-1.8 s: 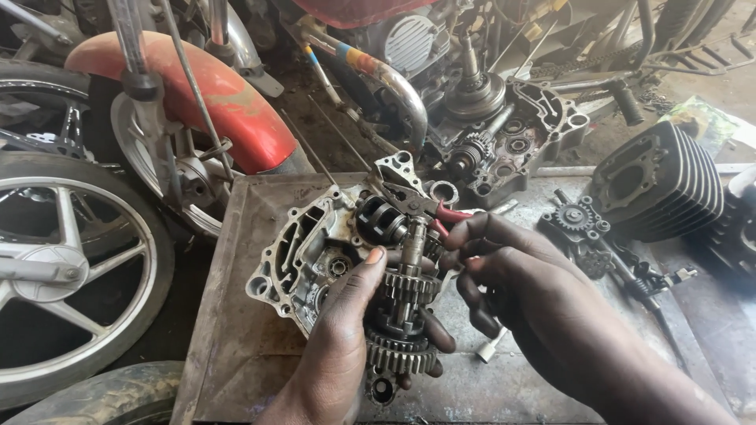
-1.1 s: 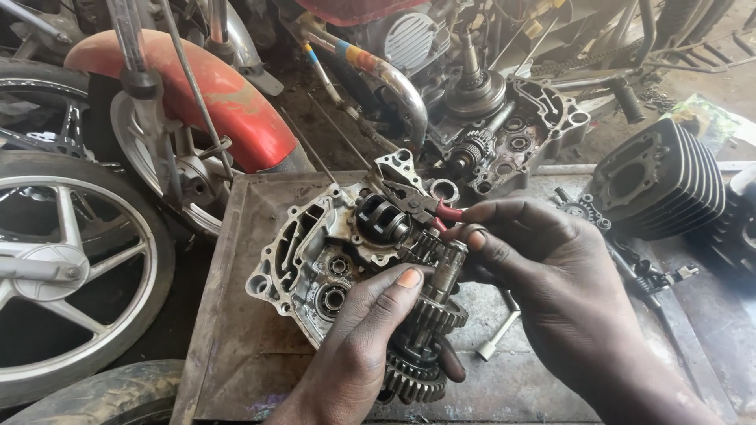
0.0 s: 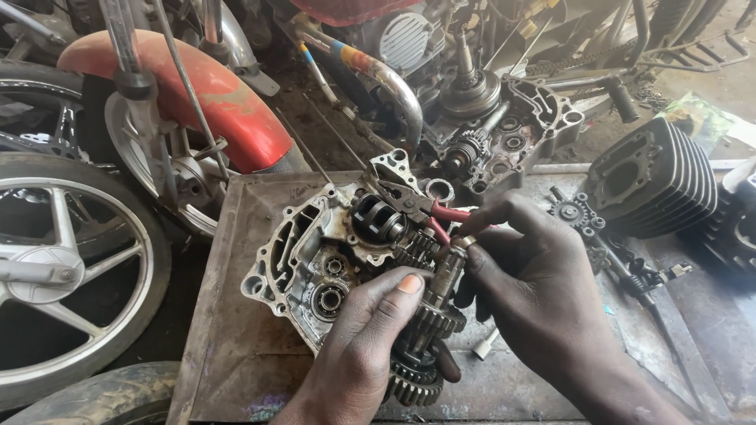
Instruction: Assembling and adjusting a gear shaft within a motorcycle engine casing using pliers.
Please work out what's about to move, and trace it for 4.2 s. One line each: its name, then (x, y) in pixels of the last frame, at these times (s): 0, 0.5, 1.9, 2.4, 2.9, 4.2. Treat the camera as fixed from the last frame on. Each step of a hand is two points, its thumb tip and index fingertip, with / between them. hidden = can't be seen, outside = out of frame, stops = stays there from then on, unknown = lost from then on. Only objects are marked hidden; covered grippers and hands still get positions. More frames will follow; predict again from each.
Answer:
gear shaft with large gears: (425, 333) (409, 319) (414, 326) (421, 329) (418, 327) (383, 280)
small metal bushing ring: (464, 242) (448, 232) (427, 273) (433, 285) (430, 276) (381, 234)
left hand: (417, 276)/(458, 317) (396, 264)/(445, 288) (406, 271)/(450, 289) (412, 274)/(451, 304) (413, 272)/(448, 300) (349, 242)/(412, 254)
right hand: (450, 239)/(463, 247) (448, 241)/(426, 222) (431, 270)/(442, 303) (446, 294)/(431, 246) (448, 280)/(437, 235) (401, 361)/(394, 227)

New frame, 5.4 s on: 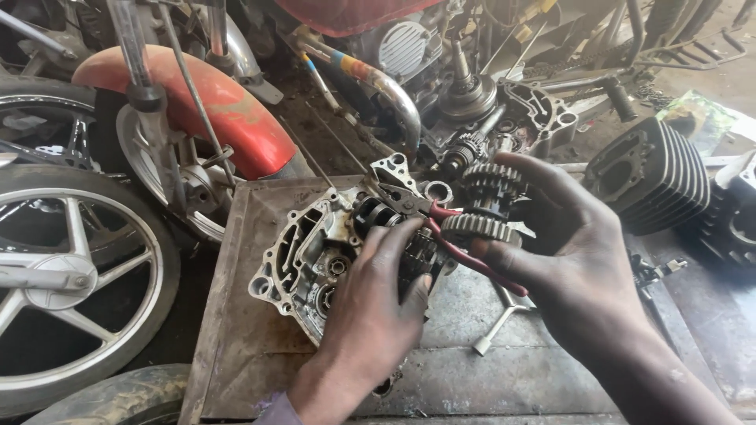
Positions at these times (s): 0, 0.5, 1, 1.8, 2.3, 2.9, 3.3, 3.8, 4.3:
gear shaft with large gears: (487, 207) (440, 246) (424, 259) (420, 266) (425, 265) (422, 271) stops
long splined shaft with small gears: (417, 254) (379, 275) (374, 284) (370, 294) (375, 301) (375, 312) stops
left hand: (427, 286)/(416, 211) (373, 233)/(396, 218) (364, 226)/(396, 244) (363, 230)/(393, 255) (393, 259)/(405, 245) (410, 262)/(407, 237) (407, 266)/(405, 239) (405, 263)/(404, 237) (408, 269)/(407, 239)
right hand: (466, 253)/(496, 150) (429, 296)/(436, 189) (418, 308)/(418, 205) (417, 313)/(411, 210) (429, 316)/(413, 206) (429, 321)/(407, 210) (437, 330)/(403, 215) (437, 328)/(406, 217) (438, 330)/(405, 233)

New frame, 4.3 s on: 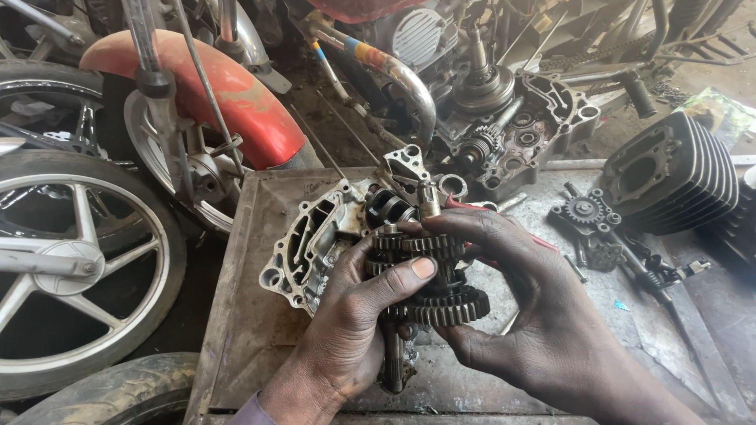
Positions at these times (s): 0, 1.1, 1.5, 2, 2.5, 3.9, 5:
gear shaft with large gears: (442, 272) (457, 255) (459, 254) (454, 256) (450, 262) (454, 262) (447, 265)
long splined shaft with small gears: (393, 311) (400, 290) (400, 291) (394, 295) (391, 298) (398, 297) (401, 300)
left hand: (426, 264)/(425, 234) (402, 254)/(419, 205) (413, 251)/(420, 202) (411, 246)/(420, 207) (405, 245)/(413, 206) (409, 252)/(415, 205) (408, 253)/(419, 217)
right hand: (457, 328)/(426, 227) (448, 305)/(443, 211) (448, 302)/(445, 210) (446, 305)/(441, 209) (438, 311)/(440, 214) (448, 309)/(441, 200) (460, 293)/(435, 210)

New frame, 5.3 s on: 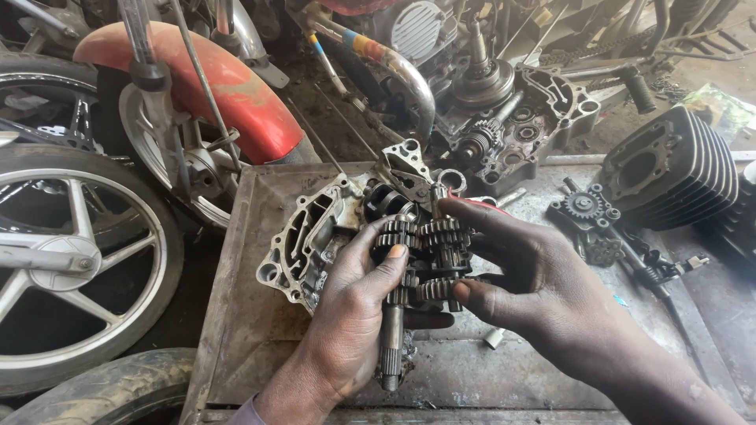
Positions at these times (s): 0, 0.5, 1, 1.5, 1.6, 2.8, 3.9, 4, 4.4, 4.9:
gear shaft with large gears: (445, 257) (447, 255) (450, 253) (451, 251) (450, 251) (460, 258) (461, 261) (460, 261) (455, 260) (454, 258)
long splined shaft with small gears: (397, 295) (393, 292) (397, 291) (395, 289) (395, 289) (417, 291) (413, 292) (412, 293) (408, 293) (405, 283)
left hand: (407, 243)/(421, 220) (402, 238)/(412, 209) (400, 241)/(418, 211) (398, 237)/(415, 210) (396, 237)/(415, 210) (417, 246)/(423, 196) (417, 275)/(416, 210) (420, 275)/(418, 211) (409, 275)/(420, 217) (443, 285)/(427, 217)
right hand: (455, 288)/(434, 204) (450, 290)/(435, 201) (447, 265)/(439, 195) (448, 263)/(443, 194) (447, 262)/(444, 194) (471, 248)/(463, 189) (464, 284)/(452, 183) (460, 278)/(454, 182) (451, 267)/(447, 180) (456, 268)/(444, 197)

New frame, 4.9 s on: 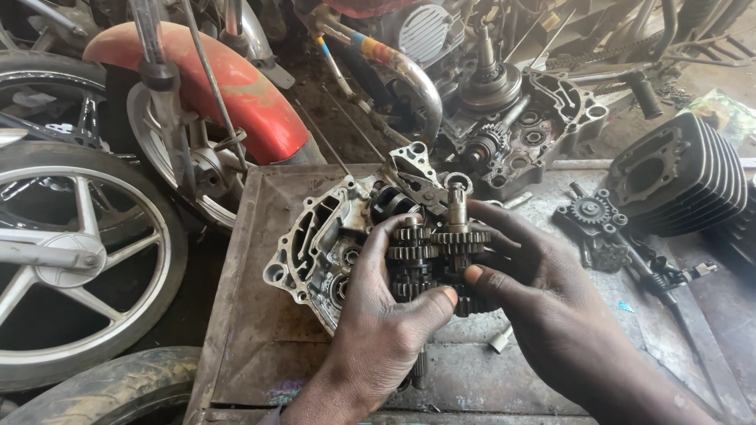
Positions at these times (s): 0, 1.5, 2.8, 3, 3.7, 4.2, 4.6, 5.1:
gear shaft with large gears: (459, 262) (457, 261) (459, 262) (460, 263) (458, 261) (445, 271) stops
long splined shaft with small gears: (411, 286) (404, 282) (406, 284) (406, 284) (404, 283) (396, 303) stops
small metal bushing ring: (458, 226) (454, 224) (457, 223) (457, 225) (455, 223) (443, 233) stops
left hand: (448, 288)/(433, 220) (444, 287)/(426, 216) (444, 290)/(425, 214) (447, 292)/(425, 214) (444, 286)/(424, 215) (445, 258)/(424, 225) (438, 259)/(414, 224) (434, 259)/(418, 225)
right hand: (462, 272)/(451, 201) (458, 268)/(442, 212) (463, 278)/(457, 224) (466, 273)/(461, 222) (469, 264)/(459, 216) (454, 277)/(451, 220) (450, 281)/(445, 222) (456, 274)/(447, 212)

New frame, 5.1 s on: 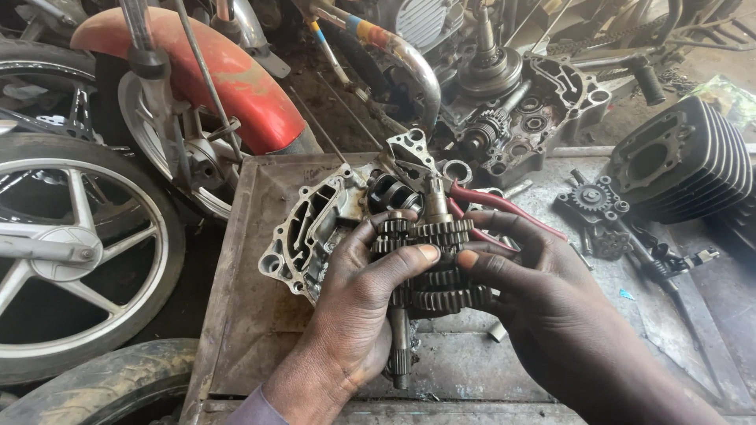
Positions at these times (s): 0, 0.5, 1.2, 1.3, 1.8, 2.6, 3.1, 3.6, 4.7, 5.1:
left hand: (433, 248)/(417, 214) (430, 245)/(415, 217) (408, 244)/(413, 217) (402, 247)/(412, 215) (401, 243)/(411, 214) (392, 233)/(411, 211) (396, 241)/(414, 215) stops
right hand: (456, 264)/(446, 200) (454, 261)/(444, 195) (453, 257)/(437, 215) (452, 259)/(437, 210) (450, 261)/(436, 197) (453, 255)/(434, 201) (457, 260)/(430, 203) (456, 247)/(430, 213) (462, 281)/(434, 210) (455, 275)/(440, 198)

